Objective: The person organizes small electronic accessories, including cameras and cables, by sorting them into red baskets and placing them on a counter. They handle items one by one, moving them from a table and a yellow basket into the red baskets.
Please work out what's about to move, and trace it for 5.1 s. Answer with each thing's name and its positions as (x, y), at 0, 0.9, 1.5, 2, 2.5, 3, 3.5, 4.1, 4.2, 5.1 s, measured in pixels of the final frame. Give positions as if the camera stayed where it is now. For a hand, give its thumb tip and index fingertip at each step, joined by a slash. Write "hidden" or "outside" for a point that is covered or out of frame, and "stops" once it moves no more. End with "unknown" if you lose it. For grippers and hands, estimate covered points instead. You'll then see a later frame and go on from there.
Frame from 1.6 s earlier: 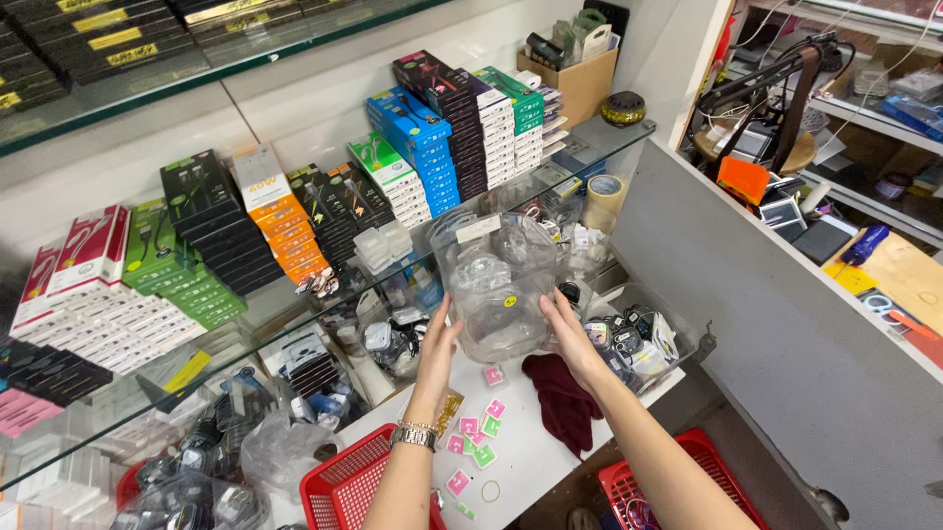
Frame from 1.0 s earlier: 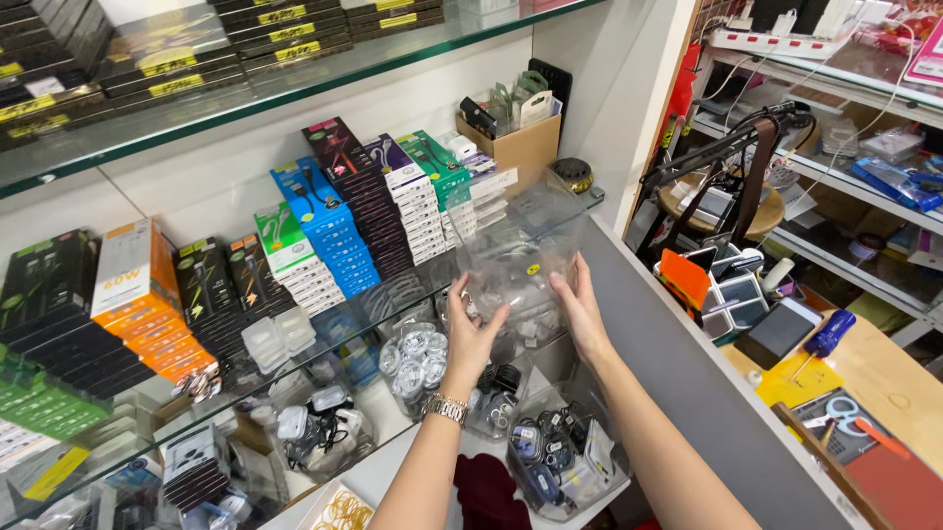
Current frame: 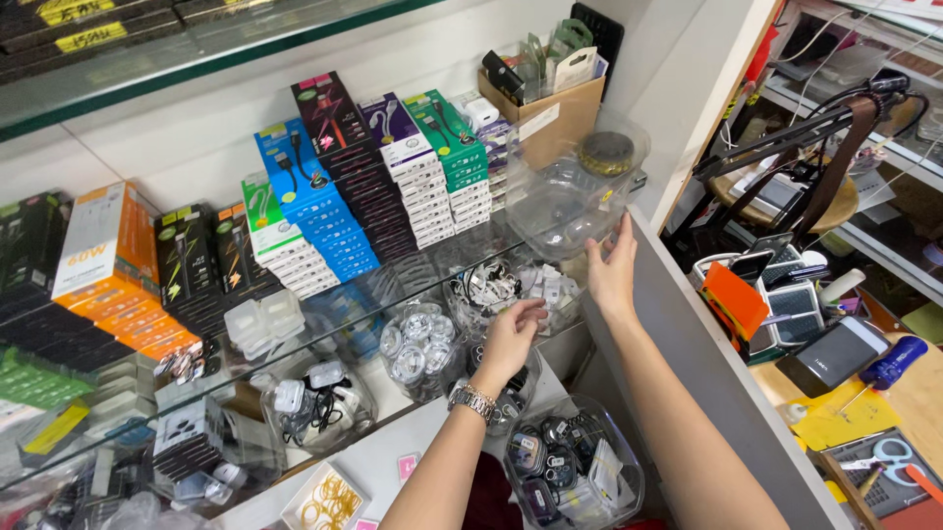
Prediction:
clear tub of black lens protector cases: (508, 390) (508, 390) (484, 383) (418, 422) (392, 450) (345, 479) (364, 463) stops
stack of white CAMERA boxes: (187, 439) (187, 439) (187, 439) (187, 439) (187, 439) (187, 439) (187, 439) (173, 463) (151, 496) outside
maroon cloth: (494, 498) (494, 498) (494, 498) (494, 498) (494, 498) (494, 498) (494, 498) (494, 498) (494, 498) (457, 495)
left hand: (536, 315)/(544, 301) (393, 394)/(419, 403) (444, 404)/(430, 381) (366, 444)/(357, 414) (303, 481)/(307, 480) (272, 491)/(285, 514) (161, 479)/(165, 475) (151, 493)/(153, 482) (120, 523)/(143, 494) outside/(248, 515)
right hand: (589, 239)/(631, 209) (510, 367)/(522, 348) (514, 356)/(508, 347) (450, 407)/(455, 397) (430, 444)/(434, 438) (356, 463)/(371, 432) (238, 458)/(249, 453) (207, 470)/(224, 444) (193, 507)/(209, 466) outside/(446, 485)

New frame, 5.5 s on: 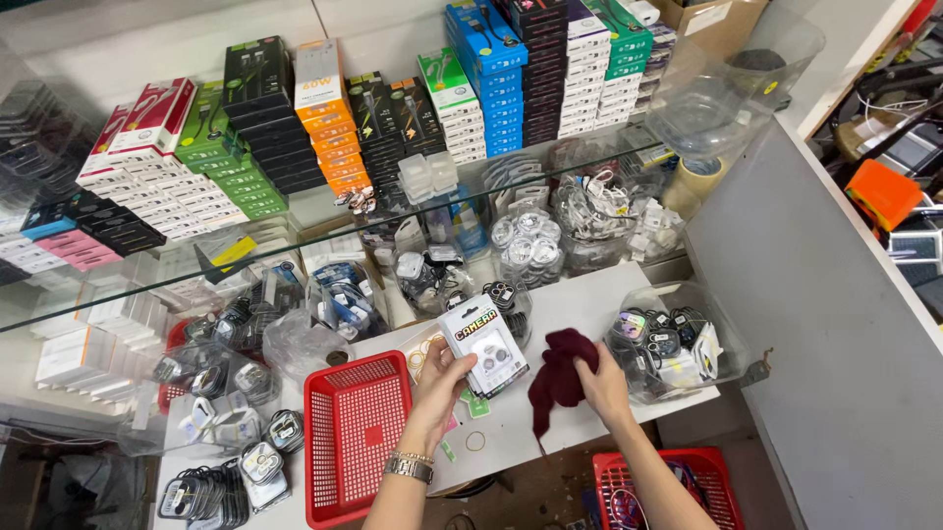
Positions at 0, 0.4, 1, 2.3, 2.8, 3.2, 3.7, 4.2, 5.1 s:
stack of white CAMERA boxes: (485, 344) (496, 341) (486, 347) (474, 351) (414, 362) (351, 404) (103, 503) (207, 490) (160, 505)
maroon cloth: (560, 375) (526, 371) (547, 403) (554, 336) (557, 357) stops
left hand: (470, 358)/(459, 338) (510, 365)/(486, 344) (485, 388)/(457, 329) (445, 350)/(469, 341) (384, 354)/(417, 341) (324, 396)/(337, 381) (58, 505)/(88, 505) (192, 479)/(188, 485) (189, 480)/(210, 479)
right hand: (575, 360)/(584, 346) (530, 330)/(531, 309) (531, 340)/(528, 319) (559, 313)/(569, 300) (445, 365)/(443, 325) (361, 392)/(370, 361) (188, 435)/(193, 427) (248, 447)/(246, 462) (223, 480)/(246, 464)

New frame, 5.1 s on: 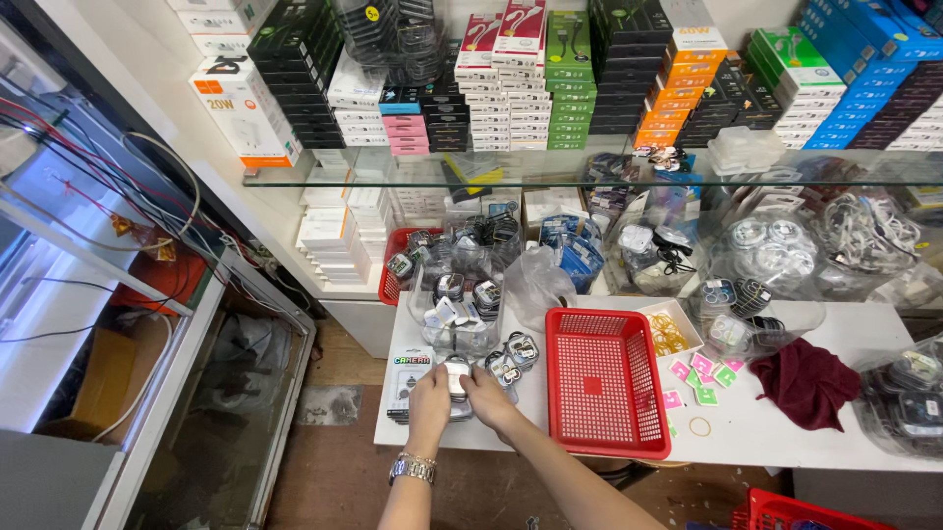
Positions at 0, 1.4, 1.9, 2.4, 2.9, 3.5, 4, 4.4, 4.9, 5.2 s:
small clear square cases, white insert: (457, 378) (559, 337) (566, 334) (574, 337) stops
stack of small dark lens cases: (520, 350) (520, 350) (520, 350) (513, 352) (511, 350) (523, 329) (595, 306) (566, 333) (590, 319) (593, 334)
left hand: (439, 366)/(442, 373) (552, 347)/(538, 338) (487, 349)/(488, 347) (499, 360)/(497, 350) (499, 356)/(498, 348) (504, 346)/(500, 346) (562, 312)/(558, 308) (545, 332)/(541, 329) (569, 325)/(556, 317) (574, 339)/(565, 327)
right hand: (461, 377)/(468, 371) (554, 342)/(562, 331) (565, 322)/(572, 306) (530, 369)/(505, 326) (527, 358)/(505, 333) (533, 348)/(520, 311) (596, 326)/(590, 288) (601, 364)/(591, 324) (594, 325)/(588, 308) (590, 335)/(599, 309)

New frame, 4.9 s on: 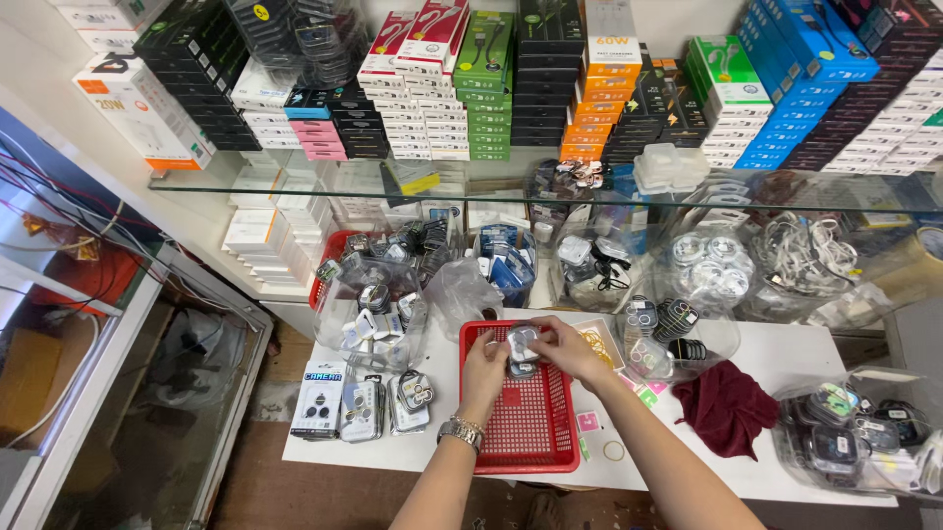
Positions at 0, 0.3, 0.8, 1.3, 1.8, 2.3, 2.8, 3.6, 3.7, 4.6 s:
small square lens cases with label: (413, 389) (413, 389) (423, 385) (506, 403) stops
white rectangular lens protector packs: (408, 412) (408, 412) (408, 412) (408, 412) (408, 412) (411, 403) (443, 380) (535, 402) (544, 417) (544, 417)
clear rectangular lens protector packs: (362, 408) (362, 408) (362, 408) (362, 408) (362, 408) (362, 408) (362, 408) (362, 408) (362, 408) (394, 397)
left hand: (503, 347)/(494, 336) (505, 363)/(499, 348) (416, 385)/(415, 379) (445, 379)/(448, 366) (369, 393)/(367, 375) (374, 418)/(375, 398) (432, 376)/(431, 360) (439, 368)/(439, 354) (394, 369)/(395, 354) (387, 414)/(392, 424)
right hand: (530, 348)/(529, 328) (530, 356)/(543, 329) (441, 381)/(445, 373) (513, 399)/(527, 390) (436, 379)/(449, 364) (410, 402)/(445, 387) (446, 375)/(465, 354) (521, 383)/(541, 356) (486, 364)/(496, 342) (410, 395)/(411, 394)

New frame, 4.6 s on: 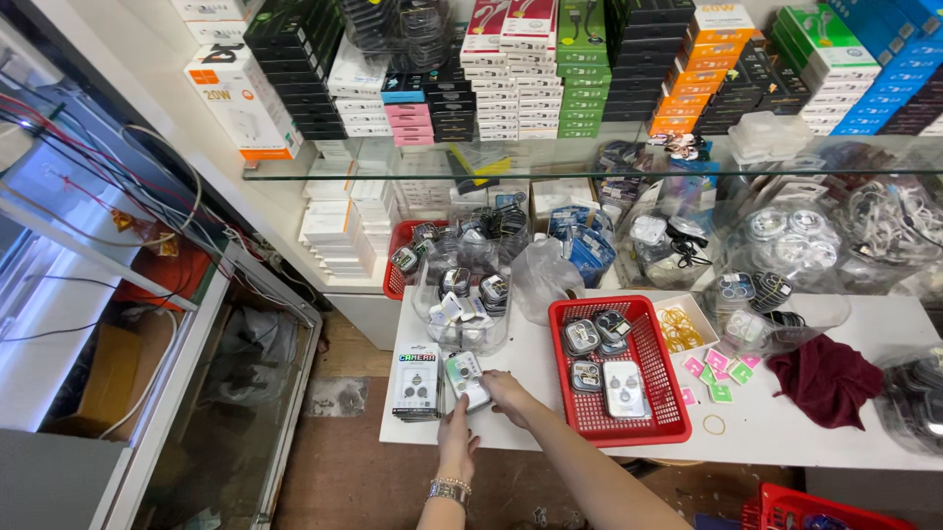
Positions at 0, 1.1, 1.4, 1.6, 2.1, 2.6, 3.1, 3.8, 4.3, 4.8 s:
stack of white CAMERA boxes: (415, 383) (415, 383) (416, 380) (423, 390) (487, 377) (614, 374) (582, 169) stops
small red plastic basket: (619, 370) (619, 370) (619, 370) (619, 370) (619, 370) (619, 370) (618, 374) (613, 257) (587, 193) (577, 178)
clear rectangular lens protector packs: (467, 380) (577, 394) (594, 408) stops
left hand: (463, 396)/(464, 408) (489, 367)/(475, 356) (401, 373)/(383, 375) (406, 383)/(402, 385) (469, 387)/(463, 380) (590, 372)/(572, 352) (550, 383)/(548, 376) (566, 260)/(562, 262) (542, 206)/(535, 191) (551, 205)/(532, 183)
right hand: (480, 378)/(478, 379) (561, 365)/(590, 328) (456, 381)/(464, 368) (437, 383)/(452, 375) (485, 380)/(504, 337) (623, 388)/(656, 354) (660, 404)/(655, 371) (652, 299)/(648, 276) (622, 231)/(622, 214) (605, 201)/(607, 185)

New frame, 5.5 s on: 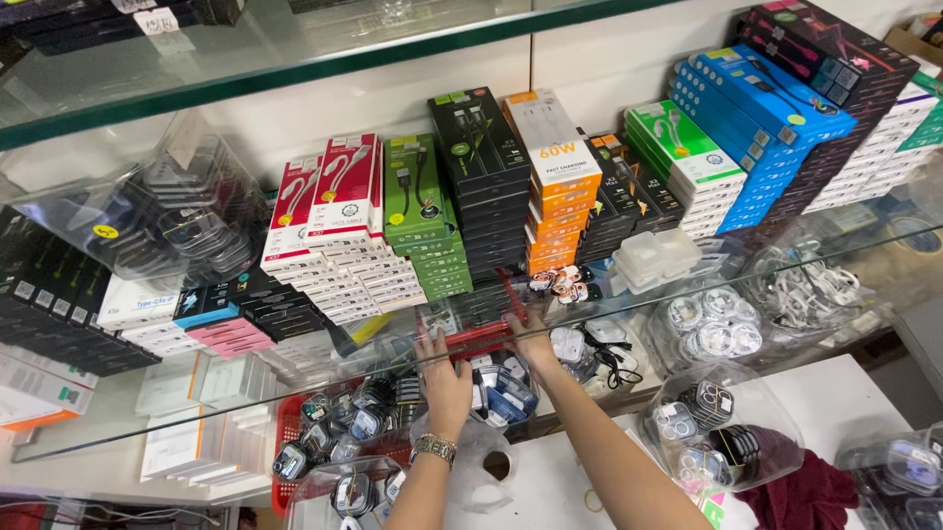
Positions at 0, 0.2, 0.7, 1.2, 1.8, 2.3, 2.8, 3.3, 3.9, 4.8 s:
clear tub of black lens protector cases: (716, 430) (716, 430) (716, 430) (701, 427) (600, 361) (626, 357) stops
small red plastic basket: (474, 317) (478, 316) (487, 333) stops
clear tub of mixed cases and white packets: (896, 478) (896, 478) (896, 478) (896, 478) (896, 478) (896, 478) (937, 513) (759, 353) (747, 327) (760, 329)
left hand: (464, 360)/(439, 325) (464, 364)/(441, 330) (657, 439)/(648, 425) (672, 439)/(648, 392) (563, 365)/(548, 340) (807, 444)/(780, 402) outside/(888, 470) (747, 356)/(715, 347) (734, 317)/(700, 301) (614, 521)/(602, 522)
right hand: (510, 316)/(510, 308) (514, 322)/(517, 307) (725, 382)/(723, 364) (772, 421)/(757, 395) (645, 341)/(649, 320) (806, 389)/(800, 383) outside (932, 356)/(910, 335) (826, 302)/(847, 280) outside/(721, 495)

